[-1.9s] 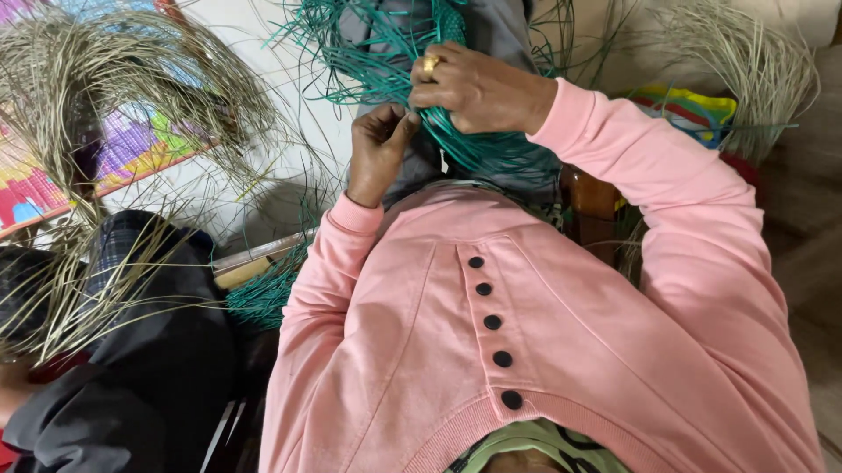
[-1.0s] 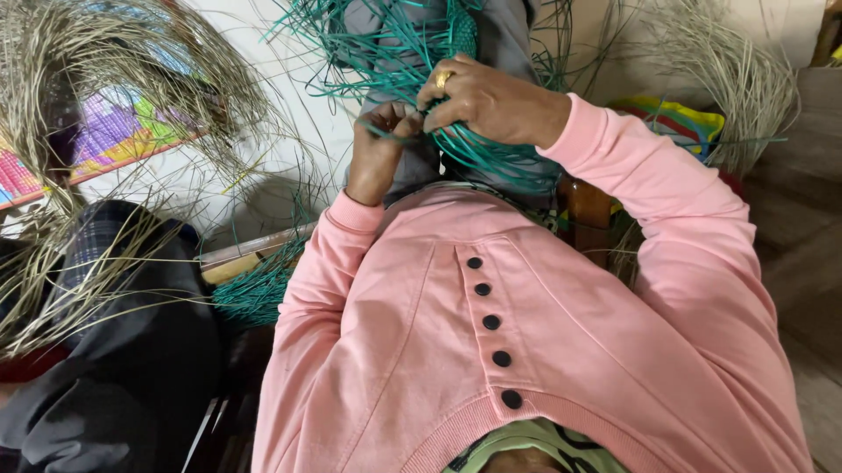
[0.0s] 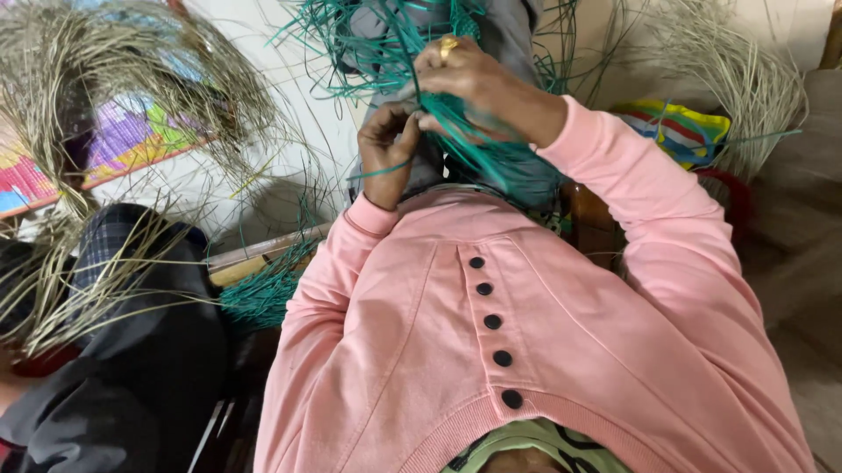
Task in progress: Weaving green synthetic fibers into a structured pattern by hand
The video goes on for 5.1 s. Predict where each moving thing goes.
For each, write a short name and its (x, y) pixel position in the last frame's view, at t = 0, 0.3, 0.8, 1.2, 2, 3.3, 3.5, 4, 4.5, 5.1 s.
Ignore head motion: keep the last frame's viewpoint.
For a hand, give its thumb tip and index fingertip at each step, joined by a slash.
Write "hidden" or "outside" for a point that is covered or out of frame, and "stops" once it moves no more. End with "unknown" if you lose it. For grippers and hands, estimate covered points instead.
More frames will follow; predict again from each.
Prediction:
left hand: (418, 120)/(418, 113) (411, 119)/(412, 112) (420, 125)/(415, 127) (407, 119)/(413, 127) (410, 119)/(414, 122) (413, 126)/(409, 102) (406, 120)/(413, 104) (410, 117)/(412, 111) (403, 121)/(404, 100) (401, 121)/(401, 102)
right hand: (421, 122)/(426, 99) (431, 122)/(418, 119) (421, 102)/(416, 100) (444, 120)/(431, 121) (444, 125)/(434, 118) (425, 100)/(422, 94) (441, 117)/(438, 117) (413, 88)/(407, 79) (428, 96)/(424, 90) (433, 104)/(433, 95)

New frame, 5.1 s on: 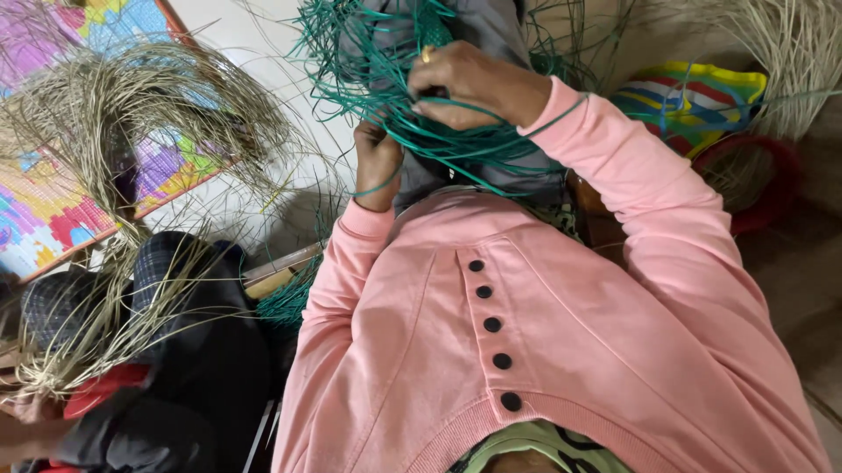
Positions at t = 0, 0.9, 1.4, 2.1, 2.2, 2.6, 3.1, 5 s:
green woven piece with loose fiber strands: (413, 79) (415, 84) (417, 86) (423, 89) (425, 83) (428, 86) (432, 88) (446, 109)
left hand: (402, 129)/(400, 110) (403, 125)/(399, 109) (404, 114)/(398, 101) (404, 107)/(395, 97) (405, 104)/(396, 94) (409, 97)/(398, 90) (409, 95)/(395, 91) (225, 5)/outside
right hand: (426, 111)/(424, 103) (423, 103)/(420, 92) (400, 87)/(399, 74) (460, 163)/(417, 95) (436, 166)/(415, 99) (403, 165)/(398, 122) (421, 154)/(413, 132) unknown

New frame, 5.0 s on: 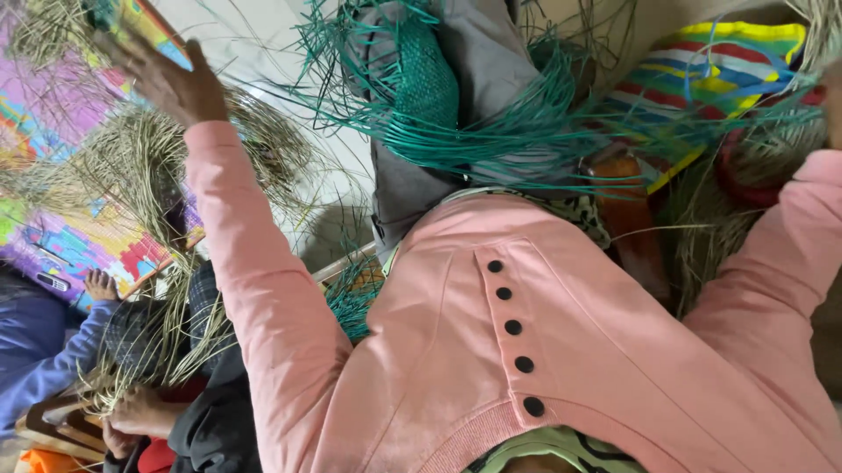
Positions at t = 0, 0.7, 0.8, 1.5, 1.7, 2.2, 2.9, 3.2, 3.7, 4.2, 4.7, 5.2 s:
green woven piece with loose fiber strands: (426, 95) (414, 93) (409, 94) (409, 94) (407, 92) (407, 81) stops
left hand: (192, 41)/(120, 22) (369, 133)/(360, 150) (371, 143)/(372, 151) (370, 142)/(371, 146) (370, 140)/(369, 149) (377, 136)/(379, 139) (380, 135)/(378, 135) (375, 130)/(378, 135) (385, 132)/(381, 124) (380, 126)/(381, 120) (374, 125)/(381, 118) (388, 124)/(389, 119)

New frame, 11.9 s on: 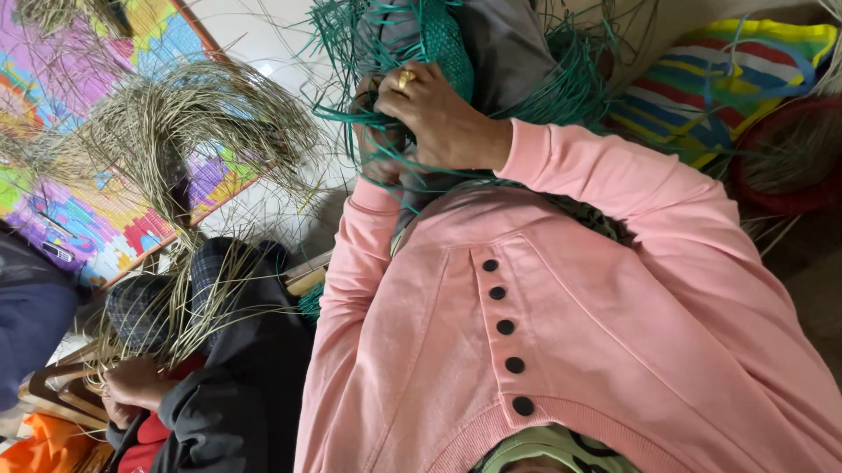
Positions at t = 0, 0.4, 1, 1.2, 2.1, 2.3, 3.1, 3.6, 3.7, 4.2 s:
green woven piece with loose fiber strands: (434, 76) (431, 85) (430, 86) (434, 82) (427, 74) (425, 73) (435, 78) (433, 78) (434, 80) (442, 91)
left hand: (401, 81)/(400, 83) (371, 71)/(368, 75) outside/(225, 2) outside (362, 94)/(378, 122) (387, 95)/(399, 101) (430, 115)/(433, 117) (431, 120)/(430, 137) (429, 120)/(430, 128) (437, 120)/(434, 114)
right hand: (385, 150)/(382, 112) (434, 176)/(429, 157) (637, 185)/(610, 176) (723, 198)/(717, 187) (461, 101)/(465, 105) (439, 124)/(443, 125) (462, 117)/(465, 112) (435, 120)/(435, 105) (435, 123)/(437, 107) (402, 211)/(407, 206)

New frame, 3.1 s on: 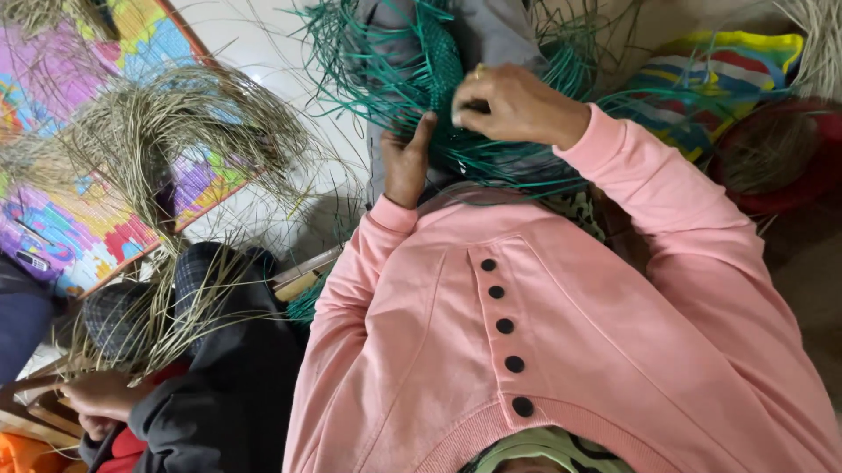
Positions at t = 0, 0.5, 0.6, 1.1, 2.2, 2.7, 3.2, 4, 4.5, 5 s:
green woven piece with loose fiber strands: (434, 84) (432, 84) (433, 85) (441, 97) (445, 102) (442, 101) (427, 92) (423, 87) (419, 81) (418, 83)
left hand: (428, 120)/(431, 122) (428, 125)/(427, 142) (427, 125)/(428, 132) (435, 125)/(432, 119) (418, 146)/(417, 157) (413, 140)/(412, 149) (405, 142)/(408, 148) (402, 137)/(407, 142) (421, 188)/(432, 190) (407, 143)/(410, 138)
right hand: (461, 122)/(463, 117) (433, 125)/(434, 110) (433, 128)/(436, 112) (399, 214)/(404, 208) (416, 207)/(413, 206) (371, 260)/(383, 246) (425, 133)/(432, 136) (414, 119)/(397, 115) (417, 105)/(395, 111) (410, 113)/(390, 115)

